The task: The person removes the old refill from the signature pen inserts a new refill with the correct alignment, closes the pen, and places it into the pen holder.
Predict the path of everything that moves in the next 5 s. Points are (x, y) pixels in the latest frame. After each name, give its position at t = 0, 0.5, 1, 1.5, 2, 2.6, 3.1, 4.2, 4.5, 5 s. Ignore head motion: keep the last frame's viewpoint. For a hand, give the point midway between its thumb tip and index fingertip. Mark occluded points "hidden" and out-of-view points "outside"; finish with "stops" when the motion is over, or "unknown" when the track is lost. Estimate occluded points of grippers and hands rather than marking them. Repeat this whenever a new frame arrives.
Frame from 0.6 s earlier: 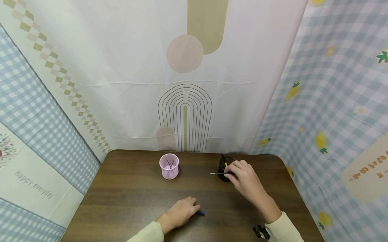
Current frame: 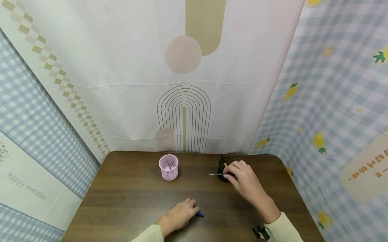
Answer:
left hand: (195, 211) (197, 213) (197, 206) (197, 192) (199, 179) (204, 170) (211, 169) (212, 172) (210, 172) (208, 173)

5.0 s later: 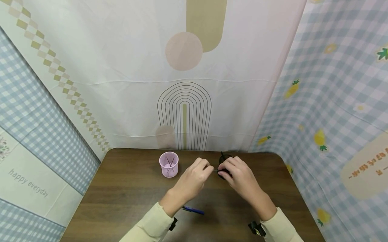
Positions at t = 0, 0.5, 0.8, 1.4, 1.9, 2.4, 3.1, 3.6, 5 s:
thin pen refill: (215, 171) (214, 171) (213, 171) (211, 171) (209, 171) (207, 171) (197, 167) (197, 169) (200, 177)
left hand: (209, 170) (206, 170) (204, 170) (201, 170) (198, 169) (194, 169) (187, 168) (187, 169) (189, 175)

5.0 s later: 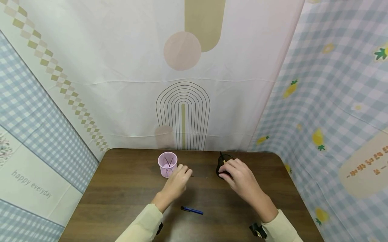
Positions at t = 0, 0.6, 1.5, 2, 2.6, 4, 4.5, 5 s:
thin pen refill: (198, 177) (197, 180) (196, 187) (195, 189) stops
left hand: (188, 176) (187, 179) (189, 186) (189, 187) (189, 187) (189, 182) (186, 179) (180, 168)

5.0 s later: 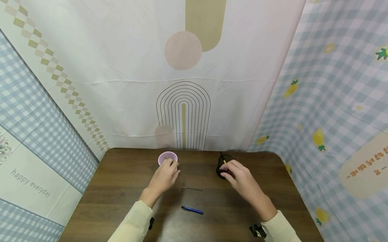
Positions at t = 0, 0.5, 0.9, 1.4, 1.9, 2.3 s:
left hand: (180, 168) (171, 162) (171, 159) (174, 157) stops

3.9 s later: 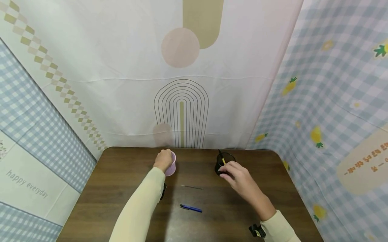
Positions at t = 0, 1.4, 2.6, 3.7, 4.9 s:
thin pen refill: hidden (170, 153) (176, 152) (186, 153) (199, 162)
left hand: (172, 157) (171, 157) (178, 153) (187, 154) (197, 161)

